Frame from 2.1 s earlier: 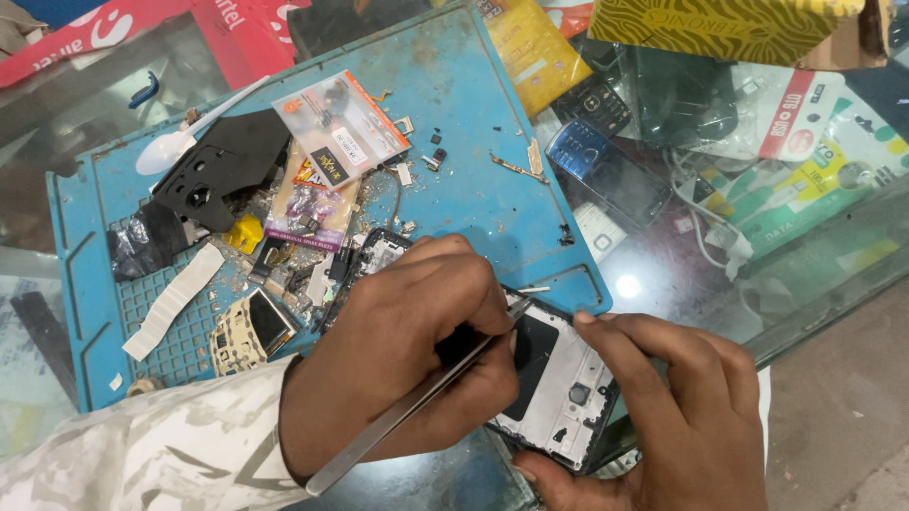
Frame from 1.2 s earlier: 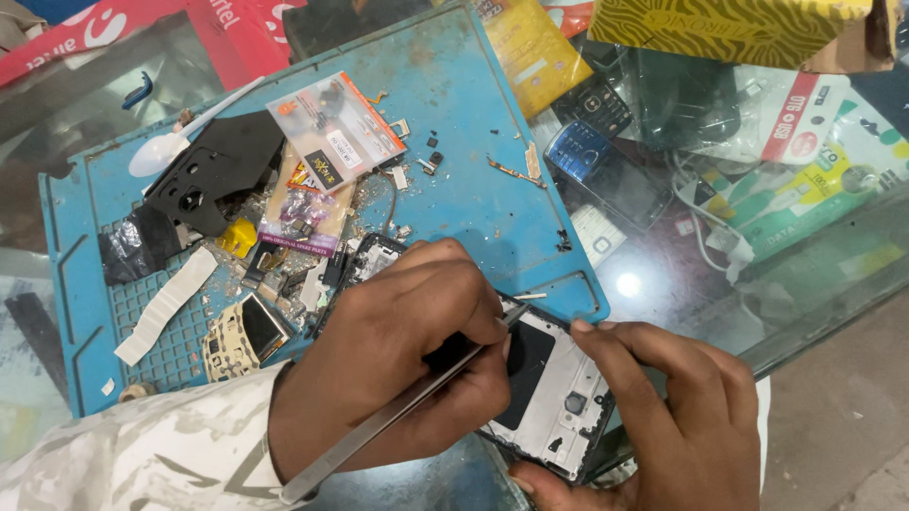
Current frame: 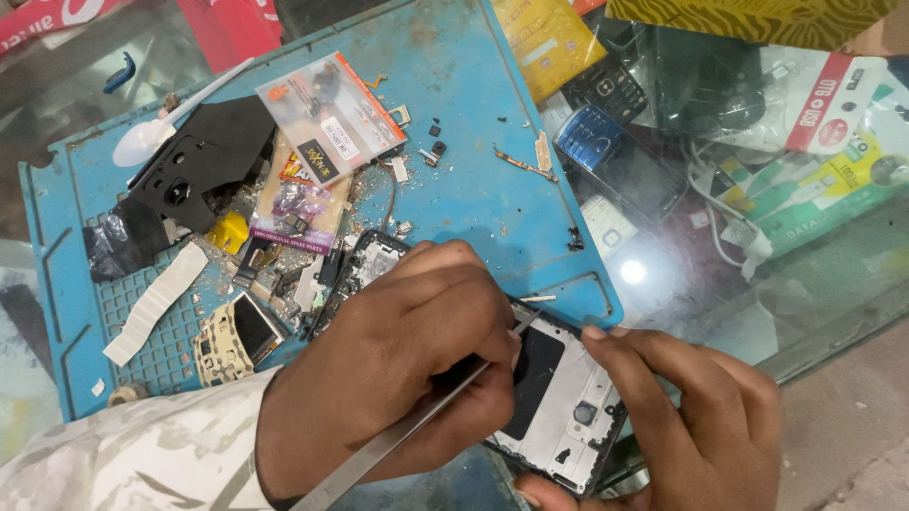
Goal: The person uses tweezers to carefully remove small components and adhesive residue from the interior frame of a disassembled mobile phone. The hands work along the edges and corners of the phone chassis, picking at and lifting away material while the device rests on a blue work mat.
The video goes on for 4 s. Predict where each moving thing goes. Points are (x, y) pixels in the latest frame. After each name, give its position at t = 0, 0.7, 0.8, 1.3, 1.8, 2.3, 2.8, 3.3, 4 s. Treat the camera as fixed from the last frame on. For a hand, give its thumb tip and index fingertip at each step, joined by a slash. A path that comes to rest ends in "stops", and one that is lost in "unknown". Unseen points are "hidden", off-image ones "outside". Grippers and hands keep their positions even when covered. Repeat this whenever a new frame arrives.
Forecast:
metal tweezers: (412, 420) (409, 411) (411, 413) (425, 419) (442, 421) (422, 416) (446, 426) (429, 416) (429, 415)
left hand: (503, 389)/(496, 358) (500, 380)/(490, 347) (505, 381)/(495, 348) (515, 379)/(509, 350) (522, 364)/(518, 340) (504, 382)/(497, 352) (517, 388)/(515, 356) (515, 392)/(504, 353) (515, 386)/(506, 352)

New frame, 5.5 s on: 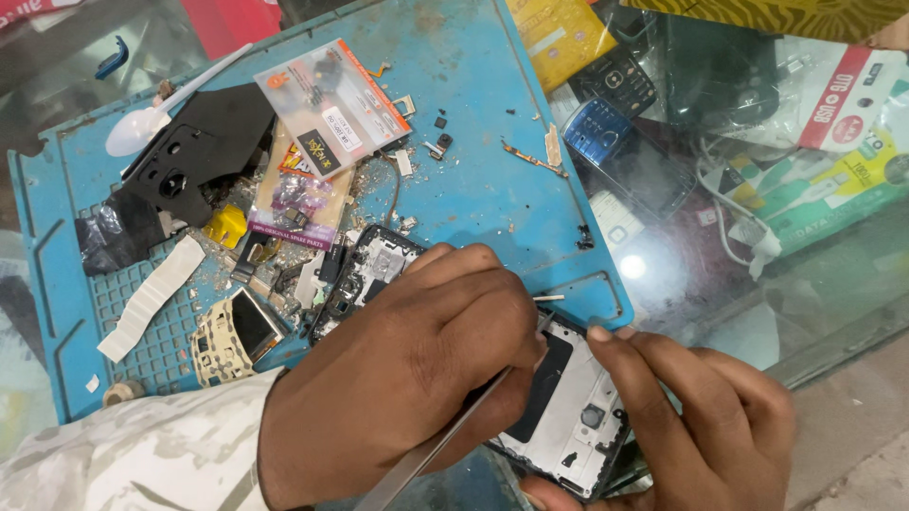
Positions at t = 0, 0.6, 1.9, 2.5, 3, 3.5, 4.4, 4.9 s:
metal tweezers: (445, 433) (434, 425) (446, 425) (452, 429) (444, 420) (463, 428) (467, 424) (476, 436)
left hand: (529, 391)/(528, 363) (522, 390)/(513, 363) (527, 392)/(509, 369) (537, 395)/(512, 371) (527, 383)/(519, 359) (535, 405)/(514, 374) (543, 410)/(511, 373) (552, 404)/(515, 379)
right hand: (525, 470)/(605, 343) (525, 476)/(605, 343) (525, 470)/(607, 347) (524, 470)/(605, 346) (526, 473)/(604, 349) (523, 471)/(603, 346) (525, 463)/(602, 347) (520, 466)/(590, 358)

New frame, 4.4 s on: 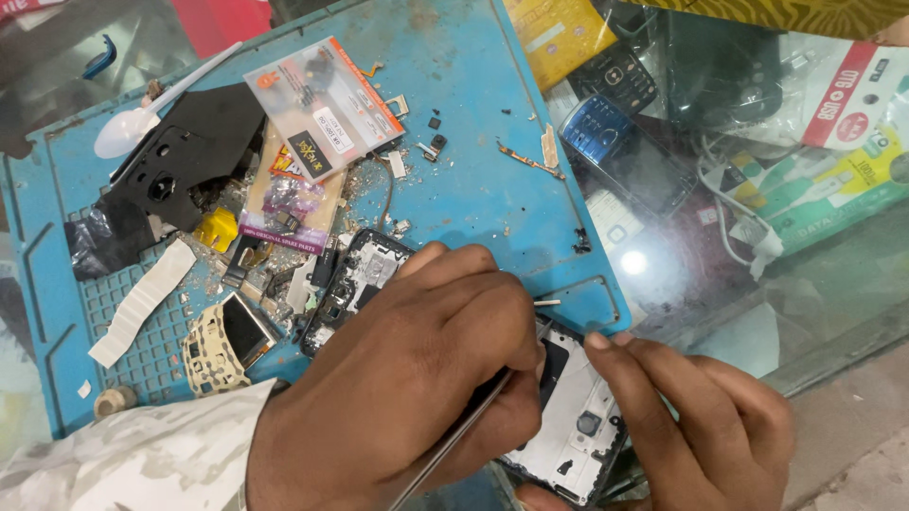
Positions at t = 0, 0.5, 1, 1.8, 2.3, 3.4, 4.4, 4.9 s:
metal tweezers: (457, 433) (467, 445) (418, 443) (432, 467) (431, 465) (454, 471) (451, 475) (445, 472)
left hand: (537, 418)/(503, 380) (545, 411)/(507, 388) (494, 426)/(478, 405) (500, 452)/(463, 426) (506, 442)/(470, 420) (503, 434)/(489, 417) (492, 466)/(472, 431) (491, 438)/(478, 427)
right hand: (519, 468)/(597, 349) (514, 471)/(586, 360) (531, 464)/(596, 356) (608, 463)/(582, 325) (642, 407)/(571, 323) (600, 409)/(581, 339) (606, 384)/(613, 337) (663, 360)/(604, 312)

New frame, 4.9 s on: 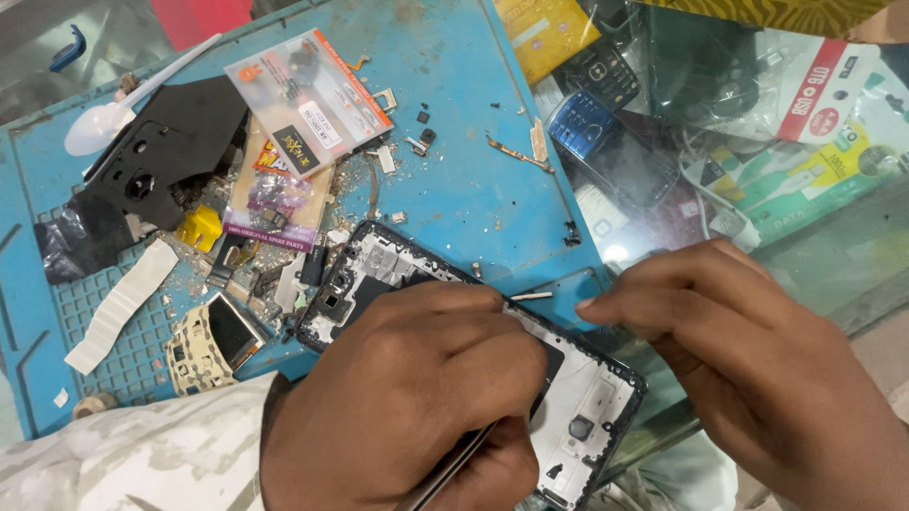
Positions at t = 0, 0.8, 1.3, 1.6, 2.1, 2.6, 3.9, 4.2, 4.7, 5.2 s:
metal tweezers: (450, 468) (456, 468) (453, 472) (455, 468) outside outside outside outside stops
disassembled smartphone chassis: (470, 366) (470, 366) (470, 366) (470, 366) (461, 354) (466, 363) (456, 351) (456, 344) stops
left hand: (495, 432)/(483, 422) (509, 435)/(486, 415) (492, 445)/(481, 418) (502, 451)/(482, 421) (582, 491)/(585, 435) (464, 455)/(457, 431) (514, 460)/(488, 467) (542, 458)/(519, 460) (541, 483)/(516, 479) (546, 480)/(519, 484)
right hand: (660, 349)/(602, 302) (680, 310)/(651, 254) (621, 432)/(696, 354) (539, 478)/(642, 354) (549, 474)/(626, 329) (543, 493)/(614, 332) (574, 482)/(600, 399) (573, 486)/(603, 404) (571, 493)/(600, 408) (573, 496)/(602, 412)

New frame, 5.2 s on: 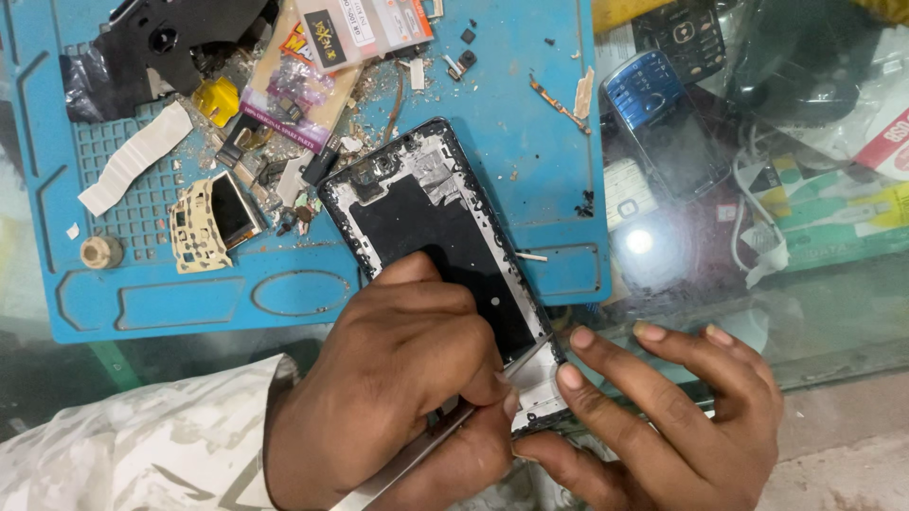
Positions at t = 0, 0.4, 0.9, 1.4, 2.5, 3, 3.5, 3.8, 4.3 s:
metal tweezers: (430, 437) (468, 474) (483, 477) (480, 485) (468, 474) (484, 463) (470, 460) stops
left hand: (491, 423)/(462, 418) (544, 443)/(505, 429) (542, 428)/(503, 398) (556, 424)/(503, 405) (563, 391)/(522, 380) (570, 431)/(526, 398) (560, 384)/(515, 377) (555, 430)/(518, 401) (559, 431)/(520, 398)
right hand: (515, 447)/(568, 382) (544, 422)/(565, 377) (555, 396)/(564, 393) (539, 407)/(561, 389) (534, 424)/(564, 379) stops

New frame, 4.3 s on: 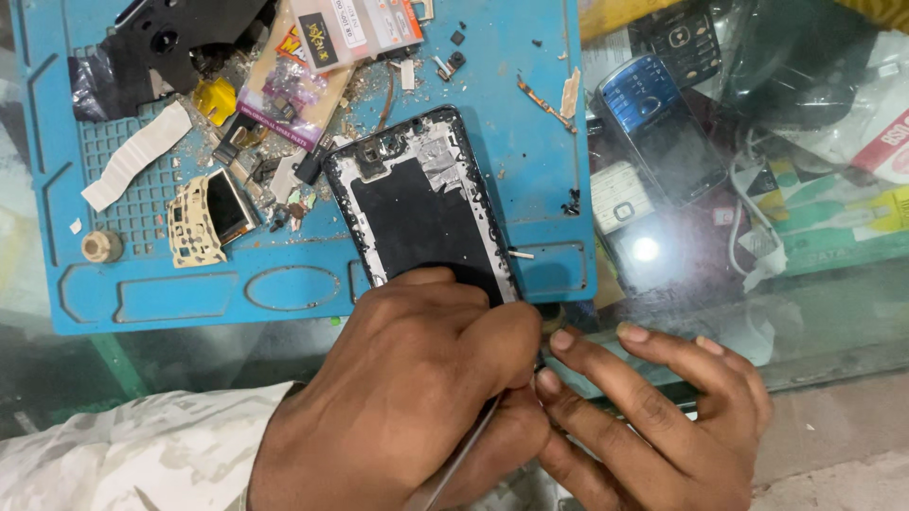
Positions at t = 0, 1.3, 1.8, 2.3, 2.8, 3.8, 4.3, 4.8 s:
metal tweezers: (463, 454) (465, 449) (455, 448) (461, 452) (455, 448) (294, 476) (279, 449) (197, 394)
disassembled smartphone chassis: (436, 267) (437, 267) (437, 265) (438, 269) (436, 266) (438, 288) (405, 303) (411, 302)
left hand: (547, 425)/(508, 390) (545, 399)/(505, 380) (554, 392)/(512, 369) (552, 400)/(513, 372) (553, 385)/(503, 357) (456, 409)/(412, 401) (393, 390)/(378, 364) (321, 326)/(332, 265)
right hand: (529, 426)/(551, 384) (532, 428)/(555, 392) (531, 425)/(557, 386) (532, 431)/(555, 393) (537, 423)/(556, 385) (537, 418)/(564, 372) (499, 461)/(541, 366) (535, 419)/(537, 384)

